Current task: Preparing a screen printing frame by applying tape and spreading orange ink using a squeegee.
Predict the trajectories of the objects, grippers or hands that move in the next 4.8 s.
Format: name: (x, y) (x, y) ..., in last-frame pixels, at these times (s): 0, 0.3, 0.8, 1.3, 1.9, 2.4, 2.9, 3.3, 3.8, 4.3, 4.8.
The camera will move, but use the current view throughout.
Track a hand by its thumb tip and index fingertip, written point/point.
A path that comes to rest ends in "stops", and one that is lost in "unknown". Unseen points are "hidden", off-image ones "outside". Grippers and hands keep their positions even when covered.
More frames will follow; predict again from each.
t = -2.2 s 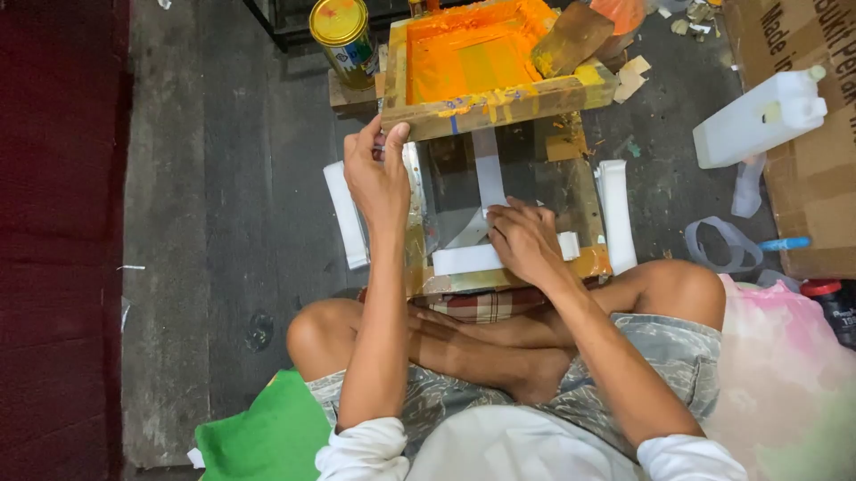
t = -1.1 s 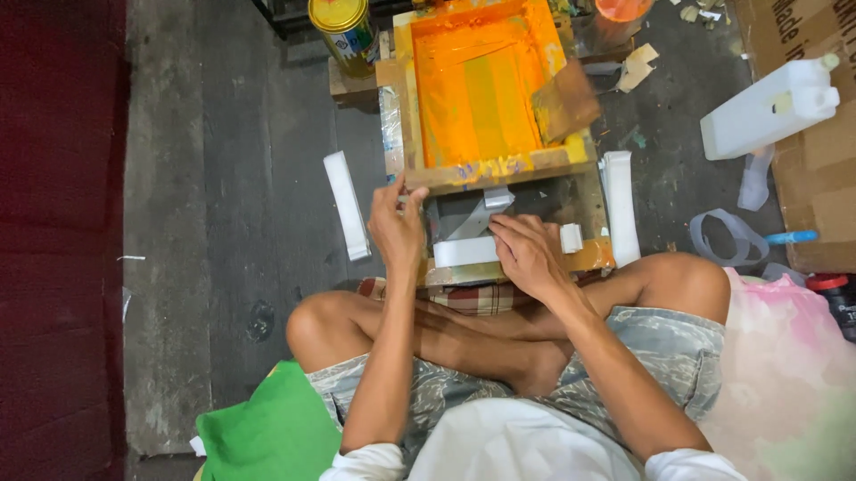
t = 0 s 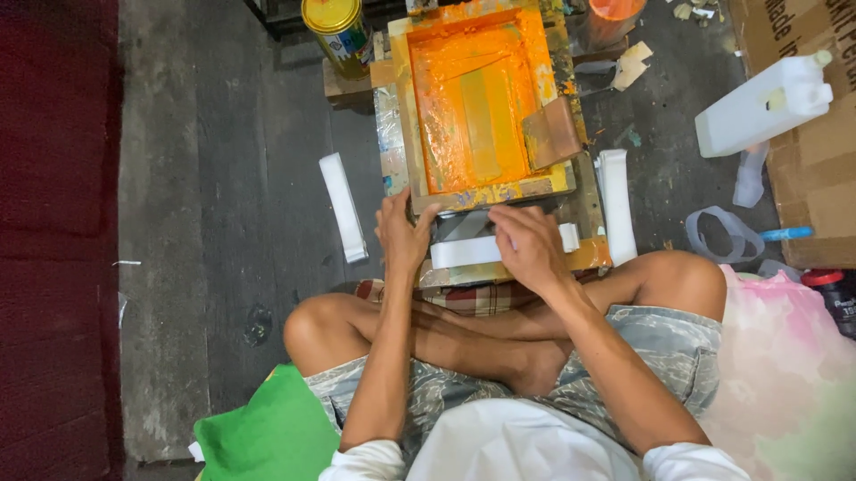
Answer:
wooden squeegee: (551, 134) (551, 134) (502, 62) (474, 58) (479, 144) (472, 60) (480, 77) (483, 151) (470, 95) (464, 29) (478, 103)
left hand: (439, 204)/(410, 189) (458, 154)/(406, 132) (454, 147)/(406, 119) (427, 148)/(410, 121) (431, 148)/(433, 131) (451, 118)/(446, 92) (453, 126)/(455, 114) (461, 178)/(455, 170) (461, 147)/(445, 121) (448, 95)/(444, 81) (450, 152)/(456, 137)
right hand: (499, 230)/(486, 219) (571, 154)/(593, 123) (514, 102)/(510, 86) (492, 101)/(480, 87) (499, 180)/(494, 156) (489, 103)/(489, 84) (498, 116)/(494, 101) (503, 174)/(501, 153) (496, 140)/(503, 89) (492, 82)/(501, 63) (508, 137)/(502, 124)

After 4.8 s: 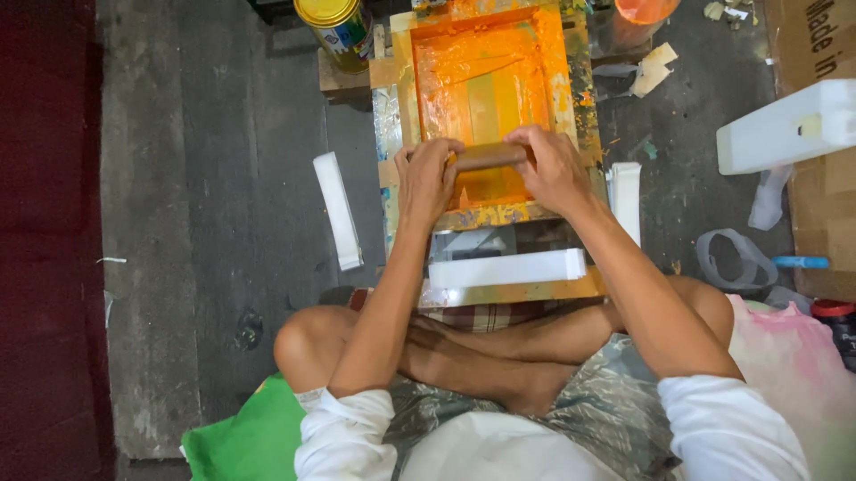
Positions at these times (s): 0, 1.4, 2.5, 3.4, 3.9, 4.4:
wooden squeegee: (488, 156) (483, 98) (488, 166) (489, 158) (492, 170) (483, 101)
left hand: (453, 164)/(460, 149) (444, 105)/(454, 92) (467, 187)/(455, 165) (453, 161)/(460, 149) (466, 188)/(459, 170) (449, 115)/(450, 99)
right hand: (516, 154)/(511, 142) (506, 97)/(506, 82) (511, 181)/(510, 146) (513, 156)/(512, 143) (515, 184)/(516, 150) (504, 103)/(505, 84)

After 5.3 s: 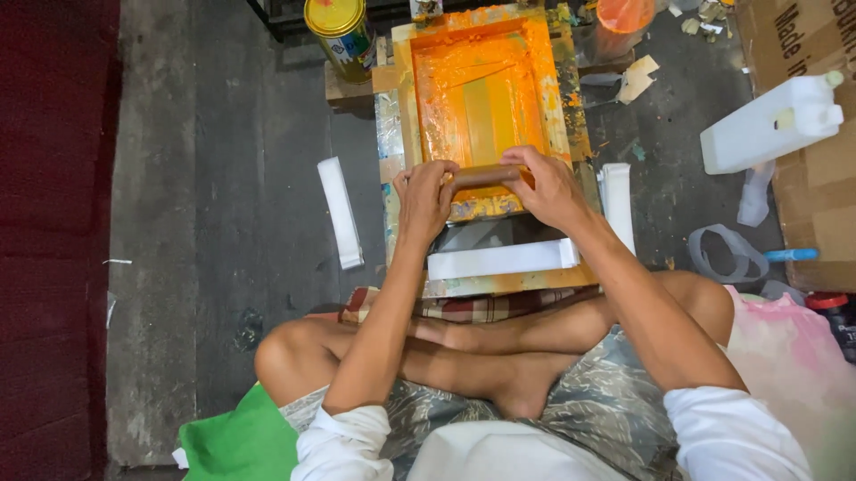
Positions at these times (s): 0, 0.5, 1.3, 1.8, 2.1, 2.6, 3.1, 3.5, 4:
wooden squeegee: (484, 176) (483, 146) (476, 114) (484, 173) (480, 146) (475, 93) (479, 156) (481, 179) (550, 139)
left hand: (453, 183)/(455, 172) (458, 166)/(449, 147) (443, 119)/(450, 107) (457, 188)/(454, 170) (457, 168)/(443, 133) (446, 103)/(447, 87) (450, 162)/(449, 152) (453, 194)/(453, 176) (458, 179)/(438, 156)
right hand: (510, 176)/(504, 157) (499, 164)/(503, 125) (501, 112)/(496, 94) (510, 178)/(505, 153) (500, 159)/(502, 124) (497, 91)/(499, 71) (505, 158)/(502, 142) (505, 183)/(490, 163) (548, 156)/(561, 157)

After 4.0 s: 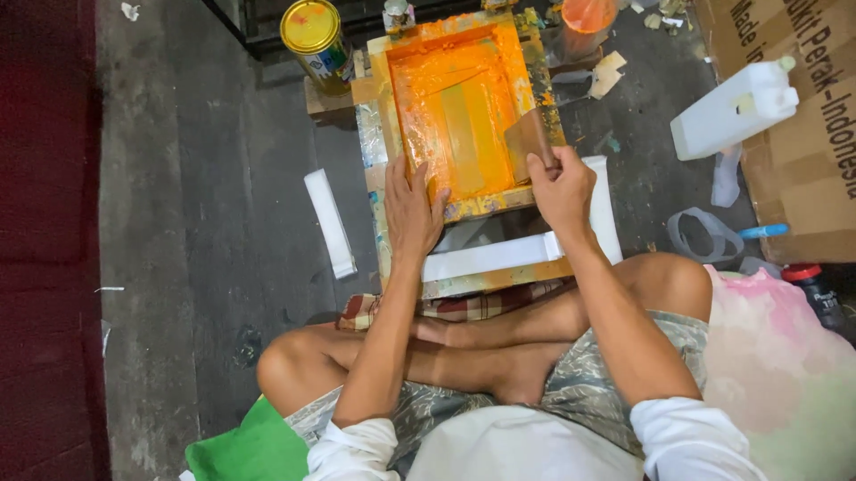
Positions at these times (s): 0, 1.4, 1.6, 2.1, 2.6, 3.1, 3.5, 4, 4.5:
wooden screen printing frame with orange ink: (459, 116) (457, 71) (458, 70) (461, 106) (457, 114) (463, 129) stops
translucent white strip: hidden (466, 168) (460, 169) (467, 216) (404, 173) (314, 219) (324, 219) stops
left hand: (446, 185)/(425, 165) (372, 131)/(323, 95) (373, 127)/(324, 92) (403, 189)/(354, 151) (407, 230)/(377, 192) (301, 239)/(324, 253) (335, 260)/(339, 260) (335, 260)/(337, 260) (334, 265)/(338, 274)
right hand: (530, 157)/(542, 157) (483, 227)/(478, 214) (479, 226)/(475, 220) (527, 216)/(520, 211) (457, 168)/(451, 158) (312, 252)/(310, 248) (342, 250)/(337, 241) (349, 251)/(346, 242) (351, 257)/(347, 245)

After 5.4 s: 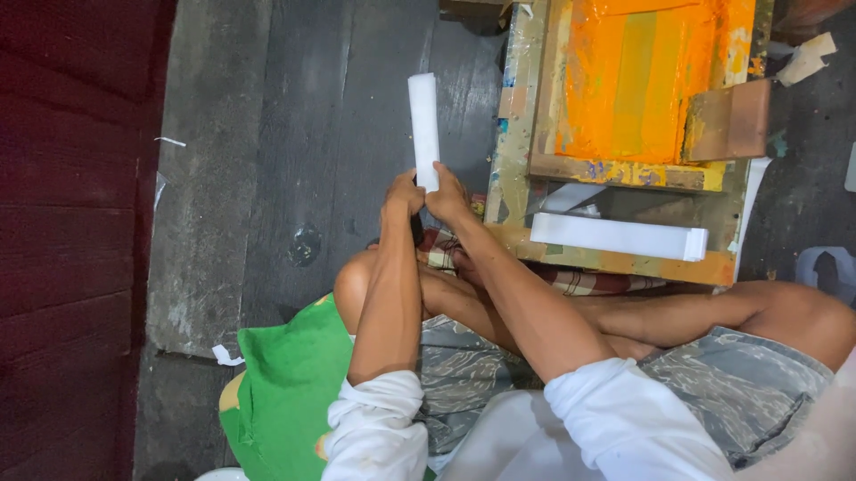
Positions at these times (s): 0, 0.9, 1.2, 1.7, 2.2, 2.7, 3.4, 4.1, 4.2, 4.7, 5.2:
translucent white strip: hidden hidden hidden hidden hidden hidden (634, 232) (644, 234) (648, 233) (610, 210) (643, 215)
left hand: (428, 188)/(418, 171) (433, 178)/(418, 152) (431, 179)/(419, 150) (425, 175)/(409, 151) (498, 161)/(494, 141) (592, 239)/(590, 218) (596, 221)/(589, 221) (611, 219)/(601, 219) (613, 215)/(604, 217) (653, 254)/(622, 177) (565, 199)/(581, 189)
right hand: (430, 195)/(435, 163) (430, 181)/(437, 147) (428, 179)/(436, 146) (440, 179)/(439, 142) (609, 177)/(623, 131) (664, 243)/(677, 223) (666, 243)/(690, 214) (676, 242)/(711, 211) (685, 240)/(710, 215) (710, 218)/(712, 206) (744, 222)/(743, 212)

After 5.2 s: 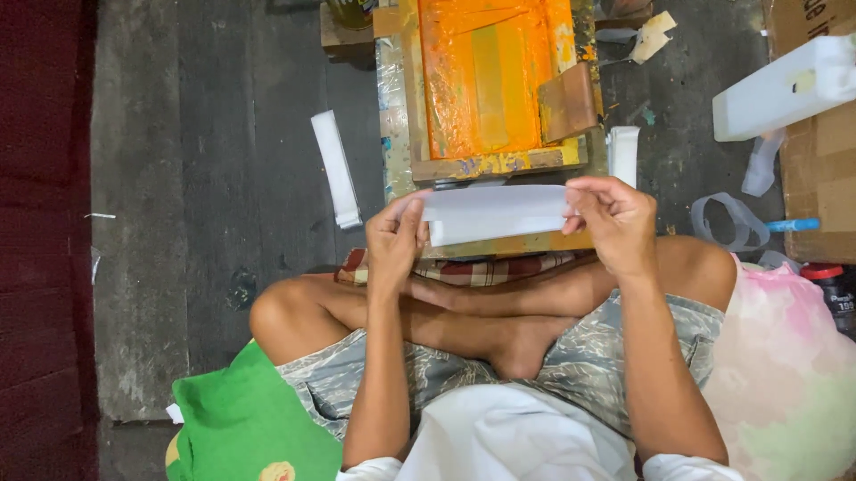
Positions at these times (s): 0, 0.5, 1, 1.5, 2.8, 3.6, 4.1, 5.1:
translucent white strip: (488, 203) (559, 206) (503, 202) (494, 193) (491, 202) (515, 212) (509, 206) (502, 208)
left hand: (418, 202)/(431, 191) (468, 208)/(478, 194) (425, 211)/(437, 200) (436, 203)/(451, 213) (410, 213)/(430, 240) (512, 215)/(520, 212) (433, 207)/(441, 203) (419, 212)/(435, 204)
right hand: (571, 192)/(569, 184) (480, 205)/(478, 189) (559, 187)/(554, 180) (545, 202)/(538, 191) (518, 190)/(499, 227) (541, 198)/(528, 190) (588, 182)/(575, 177) (582, 183)/(559, 176)

